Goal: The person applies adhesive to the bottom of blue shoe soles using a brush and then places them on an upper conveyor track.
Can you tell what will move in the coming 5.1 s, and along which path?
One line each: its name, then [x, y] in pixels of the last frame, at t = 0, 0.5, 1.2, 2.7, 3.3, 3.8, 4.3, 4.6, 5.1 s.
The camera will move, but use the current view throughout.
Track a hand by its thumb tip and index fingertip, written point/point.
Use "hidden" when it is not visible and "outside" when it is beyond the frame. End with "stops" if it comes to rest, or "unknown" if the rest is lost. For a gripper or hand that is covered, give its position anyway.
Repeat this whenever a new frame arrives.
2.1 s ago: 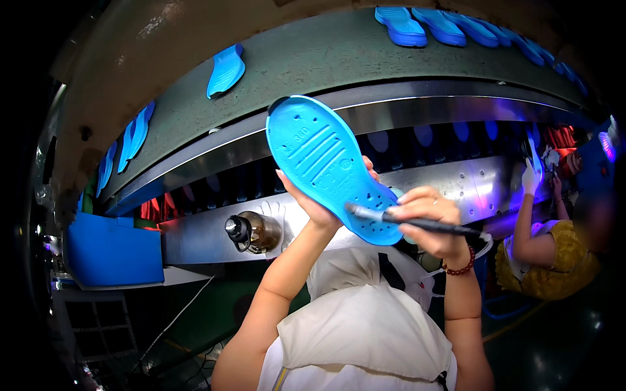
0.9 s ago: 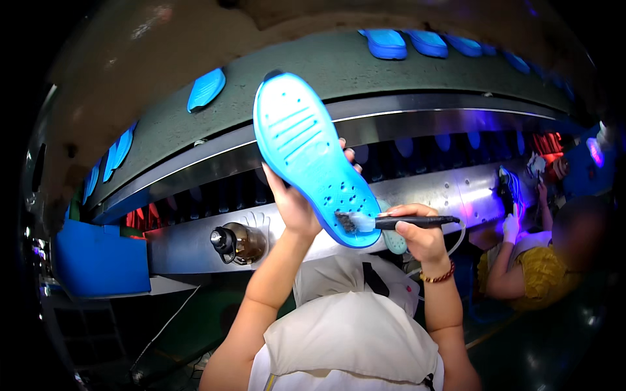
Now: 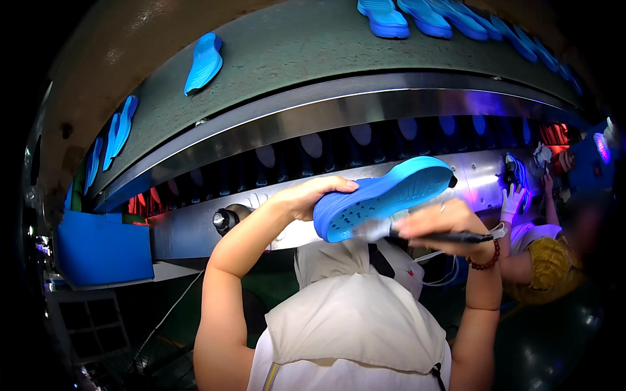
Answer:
black-handled glue brush: [425, 235] [421, 239] [400, 202] [394, 231] [406, 214] [423, 238] [433, 226] [435, 196] [429, 212]
blue shoe sole: [381, 198] [358, 189] [348, 196] [350, 120] [362, 108] [393, 184] [383, 182] [392, 184] [334, 189]
left hand: [355, 184]/[369, 196] [314, 168]/[336, 181] [309, 170]/[360, 166] [312, 155]/[346, 138] [312, 134]/[347, 127] [372, 162]/[387, 178] [363, 171]/[369, 182] [355, 176]/[377, 186] [301, 197]/[326, 191]
right hand: [412, 243]/[406, 233] [410, 244]/[403, 234] [387, 205]/[385, 193] [382, 234]/[376, 223] [390, 222]/[386, 212] [405, 242]/[397, 236] [424, 232]/[416, 222] [428, 196]/[423, 189] [449, 212]/[434, 203]

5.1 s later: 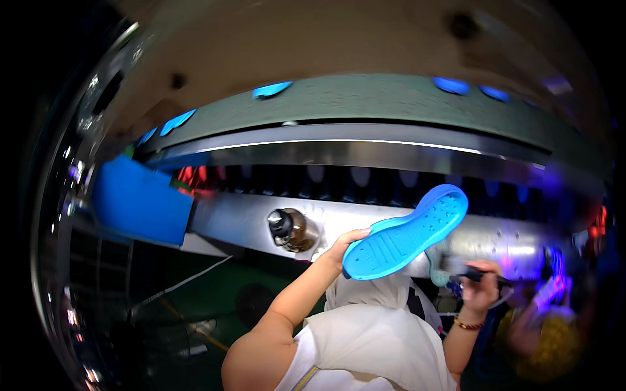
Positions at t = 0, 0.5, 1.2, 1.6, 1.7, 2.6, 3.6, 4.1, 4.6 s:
black-handled glue brush: [473, 273] [463, 238] [479, 261] [473, 262] [483, 255] [467, 227] [464, 272] stops
blue shoe sole: [406, 235] [221, 112] [234, 97] stops
blue shoe sole: [452, 86] [452, 86] [454, 95] [455, 101] [435, 117] [428, 250] [437, 244] [433, 222] [421, 195]
left hand: [365, 227]/[387, 227] [206, 131]/[221, 107] [474, 87]/[469, 77] [455, 98]/[447, 91] [434, 130]/[421, 116] [394, 215]/[446, 236] [408, 206]/[444, 223] [395, 197]/[452, 214] [370, 177]/[438, 178]
right hand: [490, 277]/[480, 266] [480, 240]/[471, 233] [492, 264]/[485, 256] [487, 265]/[480, 252] [490, 261]/[488, 247] [467, 226]/[465, 216] [456, 275]/[454, 265] [449, 278]/[450, 266] [452, 280]/[456, 269]

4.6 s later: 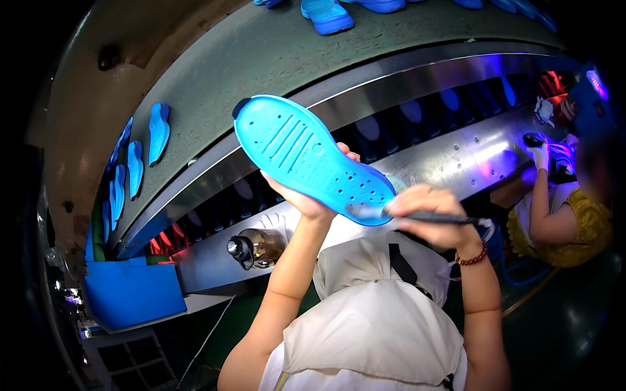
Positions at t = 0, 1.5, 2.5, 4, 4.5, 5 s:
black-handled glue brush: [413, 215] [430, 232] [393, 234] [406, 228] [417, 245] [435, 229]
blue shoe sole: [311, 161] [377, 199] [340, 185] [336, 125] [367, 144] [384, 200]
left hand: [262, 171]/[324, 134] [356, 190]/[373, 197] [286, 173]/[344, 150] [307, 151]/[336, 133] [325, 148]/[354, 145] [364, 178]/[378, 187]
right hand: [401, 225]/[397, 213] [419, 237]/[410, 229] [382, 228]/[377, 220] [396, 230]/[389, 215] [401, 259]/[390, 249] [424, 238]/[410, 232]

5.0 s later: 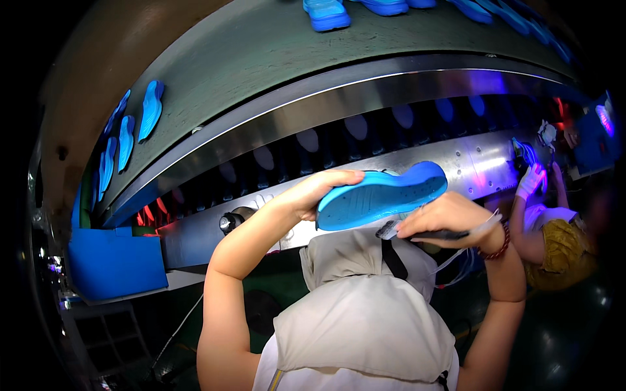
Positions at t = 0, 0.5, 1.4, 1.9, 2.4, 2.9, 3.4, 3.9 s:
black-handled glue brush: [428, 233] [422, 187] [425, 183] [438, 189] [433, 170] [445, 164] [428, 154] [405, 224]
blue shoe sole: [381, 196] [395, 179] [181, 84] stops
blue shoe sole: [326, 13] [326, 13] [326, 13] [342, 14] [311, 81] [367, 168] [389, 181] [349, 173]
left hand: [365, 172]/[376, 183] [363, 166]/[387, 174] [176, 128]/[196, 100] [337, 28]/[319, 26] [272, 133]/[282, 122] [321, 157]/[355, 155] [346, 153]/[403, 162] [307, 158]/[363, 155]
right hand: [416, 239]/[403, 232] [419, 188]/[414, 183] [433, 177]/[423, 174] [435, 186]/[431, 177] [429, 168]/[424, 161] [442, 166]/[439, 153] [426, 152]/[421, 144] [392, 231]/[387, 223]

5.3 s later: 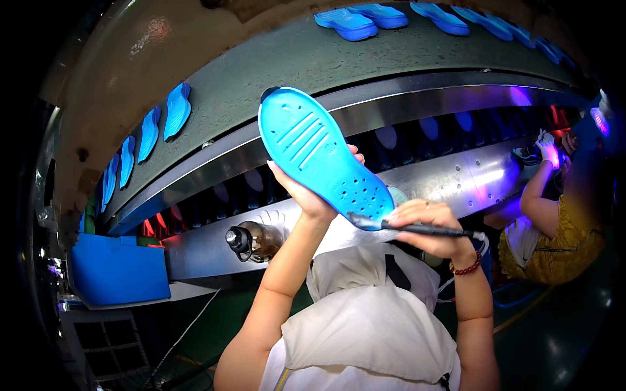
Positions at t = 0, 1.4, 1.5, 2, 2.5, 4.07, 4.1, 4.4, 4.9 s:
black-handled glue brush: [416, 228] [444, 238] [444, 215] [425, 217] [415, 245] [410, 214] [410, 219] [410, 220] [400, 246]
blue shoe sole: [325, 159] [387, 205] [390, 204] [373, 214] [355, 198] [375, 128] [375, 127] [373, 121] [386, 133]
left hand: [267, 165]/[333, 133] [361, 187]/[375, 201] [358, 184]/[376, 197] [334, 177]/[389, 180] [307, 173]/[359, 161] [328, 157]/[365, 141] [334, 154]/[362, 141] [330, 146]/[363, 139] [341, 136]/[377, 137]
right hand: [401, 237]/[395, 226] [433, 250]/[425, 242] [435, 224]/[427, 212] [419, 222]/[413, 211] [403, 249]/[399, 240] [406, 219]/[402, 205] [402, 224]/[400, 209] [400, 227]/[394, 212] [393, 249]/[385, 240]

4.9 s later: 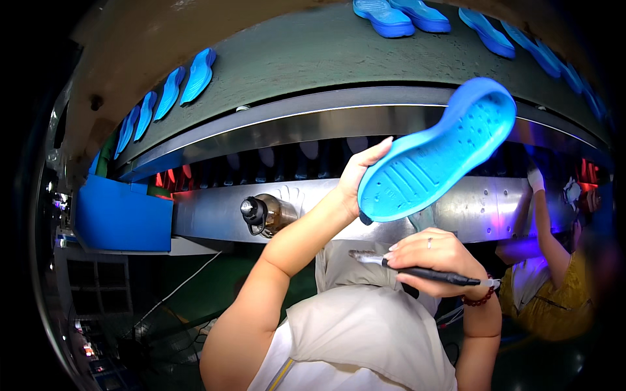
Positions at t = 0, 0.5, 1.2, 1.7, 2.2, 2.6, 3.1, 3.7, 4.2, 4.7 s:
black-handled glue brush: [416, 271] [447, 257] [482, 202] [489, 224] [473, 219] [463, 237] [473, 221] [483, 216] [465, 180] [456, 228]
blue shoe sole: [437, 154] [438, 218] [433, 205] [359, 119] [286, 41] stops
blue shoe sole: [383, 18] [383, 18] [383, 18] [383, 18] [383, 18] [385, 34] [387, 58] [397, 196] [427, 212] [409, 208]
left hand: [386, 138]/[422, 149] [427, 191]/[423, 206] [401, 180]/[420, 195] [277, 124]/[325, 120] [373, 23]/[352, 13] [421, 44]/[417, 22] [348, 85]/[341, 79] [386, 206]/[412, 196] [393, 182]/[440, 193] [372, 177]/[418, 187]
right hand: [407, 271]/[403, 261] [440, 259]/[430, 251] [472, 195]/[469, 193] [501, 224]/[491, 218] [482, 215]/[473, 212] [471, 233]/[462, 232] [478, 215]/[470, 210] [485, 220]/[484, 206] [460, 177]/[457, 169] [446, 230]/[442, 221]

